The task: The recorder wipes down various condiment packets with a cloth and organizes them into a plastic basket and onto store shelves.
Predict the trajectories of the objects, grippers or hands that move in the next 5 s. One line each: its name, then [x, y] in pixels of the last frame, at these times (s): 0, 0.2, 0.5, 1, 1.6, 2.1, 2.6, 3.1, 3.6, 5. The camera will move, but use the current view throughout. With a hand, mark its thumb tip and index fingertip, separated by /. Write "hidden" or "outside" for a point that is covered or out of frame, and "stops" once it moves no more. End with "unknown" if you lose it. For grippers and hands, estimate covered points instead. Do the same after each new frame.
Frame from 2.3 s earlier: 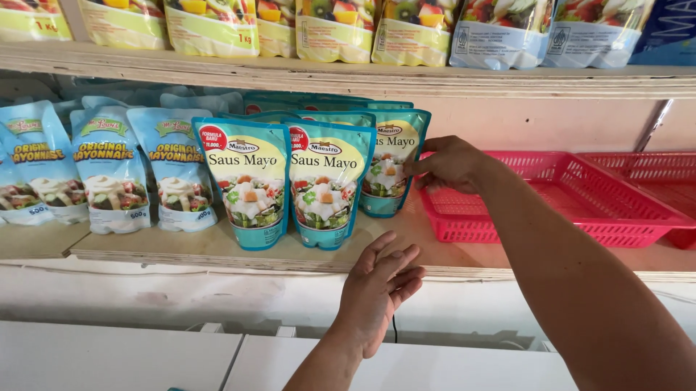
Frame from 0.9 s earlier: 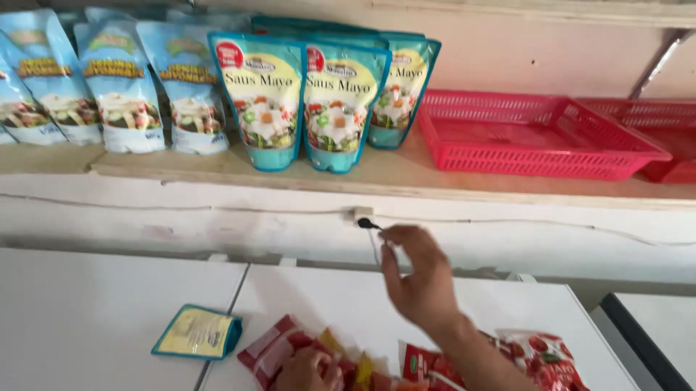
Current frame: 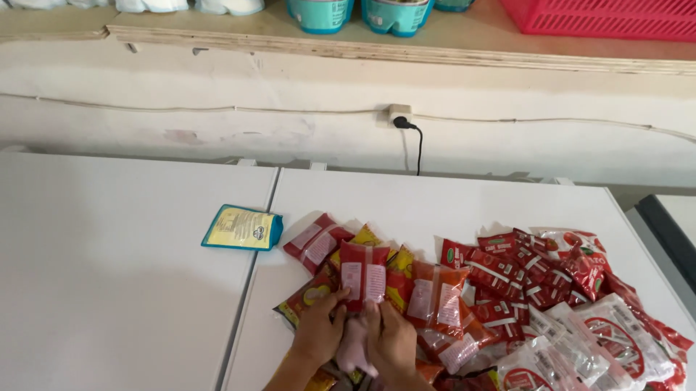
teal Saus Mayo pouch: [242, 229] [242, 229] [233, 226] [269, 207] [412, 292] [408, 309] [408, 301] [404, 307] [402, 308] [399, 311]
pale pink cloth: [355, 345] [335, 324] [329, 325] [334, 323] [450, 342] [433, 303] [462, 266] [447, 276] [445, 276] [424, 353]
left hand: [345, 309]/[344, 286] [321, 288]/[323, 278] [283, 262]/[272, 234] [271, 229]/[269, 225] [367, 302]/[371, 323] [381, 312]/[379, 330] [377, 324]/[383, 332] [385, 331]/[392, 337] [383, 331]/[389, 346] [372, 327]/[361, 314]
right hand: [364, 307]/[369, 312] [344, 298]/[350, 275] [338, 304]/[344, 271] [342, 303]/[347, 268] [453, 283]/[437, 288] [428, 305]/[432, 277] [455, 271]/[453, 257] [440, 276]/[437, 274] [443, 282]/[438, 267] [425, 322]/[413, 323]

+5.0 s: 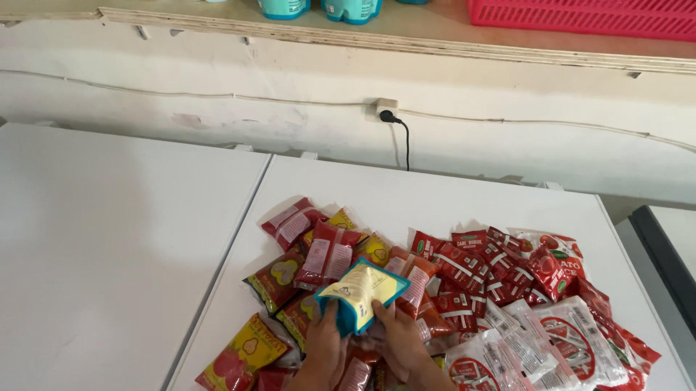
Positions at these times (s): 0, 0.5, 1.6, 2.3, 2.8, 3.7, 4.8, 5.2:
teal Saus Mayo pouch: [361, 293] [347, 311] [377, 302] [375, 311] [380, 311] [399, 286] [503, 40] outside
pale pink cloth: [375, 332] [378, 269] [388, 353] hidden hidden hidden [395, 69] [377, 120]
left hand: [332, 304]/[327, 294] [341, 337]/[339, 317] [368, 321]/[392, 305] [344, 282]/[372, 293] [342, 278]/[389, 283] [381, 248]/[387, 261] outside [385, 50]/[390, 47]
right hand: [378, 302]/[371, 305] [378, 278]/[378, 261] [403, 269]/[369, 288] [408, 272]/[374, 277] [413, 273]/[382, 274] [443, 254]/[397, 257] [497, 62]/[470, 74] outside

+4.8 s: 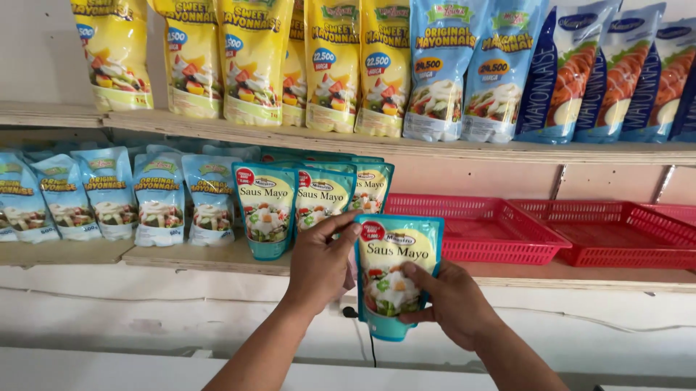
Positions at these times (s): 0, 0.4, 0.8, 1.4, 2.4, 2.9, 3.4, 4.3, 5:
teal Saus Mayo pouch: [396, 274] [396, 215] [372, 207] [366, 206] [357, 201] stops
pale pink cloth: [349, 272] [341, 302] [351, 315] [359, 324] hidden hidden hidden outside outside
red sauce packet with white label: [269, 386] [269, 386] [269, 386] [269, 386] [269, 386] [269, 386] [269, 386] [269, 386] [249, 375]
left hand: [360, 232]/[361, 217] [342, 260]/[345, 255] [356, 279]/[357, 284] [363, 292]/[365, 295] [355, 354]/[357, 358] unknown
right hand: [408, 264]/[396, 267] [405, 202]/[401, 203] [377, 195]/[376, 196] [379, 198]/[375, 198] [391, 209]/[394, 194] [374, 356]/[381, 324] outside outside outside

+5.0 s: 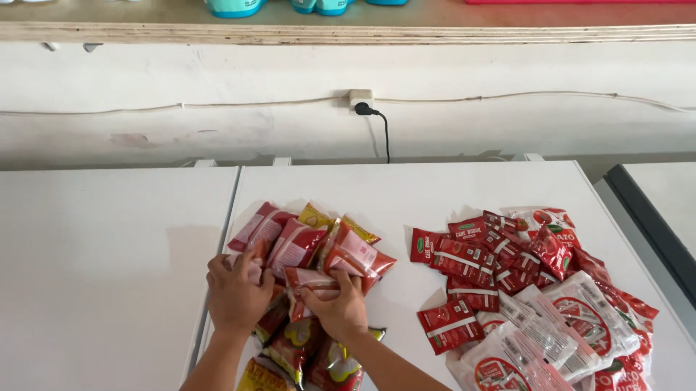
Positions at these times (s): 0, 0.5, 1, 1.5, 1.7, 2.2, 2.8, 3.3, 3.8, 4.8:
pale pink cloth: [248, 272] [247, 286] [434, 370] [405, 383] [394, 387] outside [327, 379] hidden hidden [529, 304]
pink plastic basket: [576, 2] [576, 2] [576, 2] [576, 2] [576, 2] [576, 2] [576, 2] [576, 2] outside [666, 130]
orange sauce packet with white label: [313, 289] [294, 282] [307, 278] stops
orange sauce packet with white label: [246, 261] [227, 261] [237, 275] stops
red sauce packet with white label: [294, 247] [274, 237] stops
red sauce packet with white label: [259, 228] [252, 214] stops
heap of yellow and red sauce packets: [296, 342] [292, 338] [316, 334] [316, 334] [316, 334] [320, 342] [307, 338] [301, 334] stops
heap of small red sauce sachets: [484, 261] [484, 261] [492, 252] [510, 251] [514, 253] [526, 261] stops
heap of white and red sauce bags: [549, 337] [549, 337] [549, 337] [594, 330] [600, 334] [600, 340] stops
left hand: [270, 275]/[253, 254] [263, 285]/[253, 266] [458, 380]/[429, 318] [514, 373]/[490, 320] [519, 376]/[494, 324] outside/[372, 381] [331, 372]/[335, 360] [498, 191]/[485, 185] [525, 30]/outside [526, 282]/[517, 250]
right hand: [305, 291]/[333, 270] [311, 282]/[327, 259] [426, 272]/[435, 241] [451, 270]/[458, 243] [456, 270]/[461, 244] [373, 360]/[361, 324] [362, 363]/[341, 330] [556, 112]/[597, 63] [642, 9]/outside outside

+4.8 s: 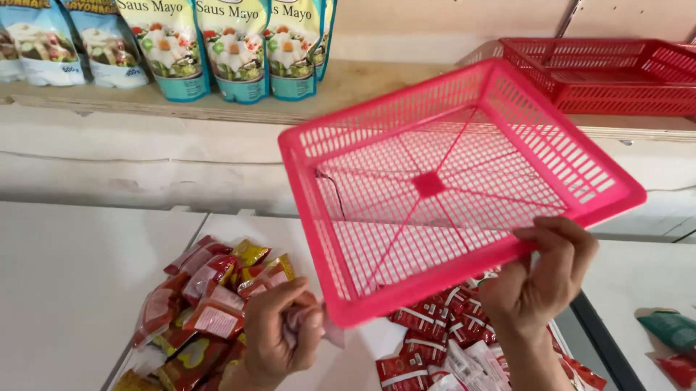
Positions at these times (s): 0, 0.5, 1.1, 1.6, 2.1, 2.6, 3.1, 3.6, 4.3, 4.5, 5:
pale pink cloth: [310, 324] [225, 372] [240, 363] [250, 357] [277, 354] [323, 344] [317, 303] [328, 305] [323, 376] [282, 380] [292, 361]
pink plastic basket: [440, 187] [332, 373] outside outside outside outside [317, 360] [318, 362] [305, 364] stops
orange sauce packet with yellow front: [268, 280] [268, 280] [268, 280] [268, 280] [268, 280] [253, 281] [224, 278] [239, 307] [301, 368] [265, 373] outside
left hand: [317, 305]/[303, 274] [208, 347]/[234, 352] outside/[254, 377] [245, 362]/[251, 345] [263, 327]/[277, 329] [265, 291]/[246, 305] [216, 273]/[212, 282] [220, 308]/[223, 312] [295, 360]/[307, 345] [259, 352]/[297, 356] [277, 366]/[320, 369]
right hand: [523, 252]/[517, 236] [441, 376]/[425, 353] [381, 370]/[397, 341] [381, 361]/[404, 332] [285, 379]/[313, 334] [307, 376]/[310, 342] [308, 330]/[310, 303] [316, 325]/[323, 300] outside/[309, 378] outside/[274, 367] outside/[288, 350]

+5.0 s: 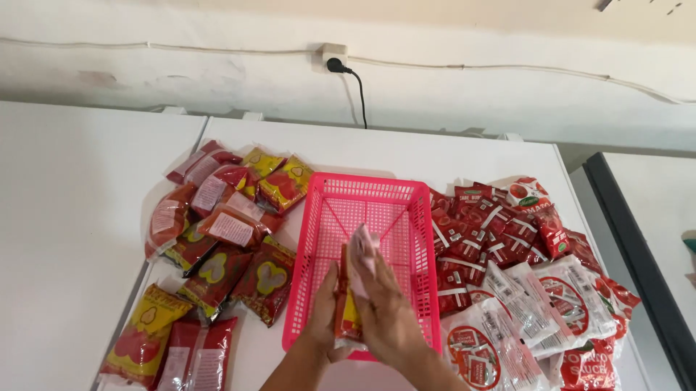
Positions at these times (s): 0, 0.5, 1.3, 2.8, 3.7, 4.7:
pale pink cloth: [363, 255] [366, 270] [401, 260] [425, 228] [385, 315] [354, 293]
orange sauce packet with yellow front: [348, 299] [352, 306] [372, 265] [367, 261] [377, 272] [348, 231]
left hand: [339, 264]/[379, 267] [352, 278]/[376, 274] [350, 268]/[372, 260] [335, 256]/[364, 248] [370, 282]/[366, 272] [349, 198]/[355, 195]
right hand: [368, 282]/[358, 244] [382, 287]/[368, 261] [396, 273]/[389, 243] [425, 243]/[415, 226] [401, 241]/[370, 252] [358, 248]/[336, 259]

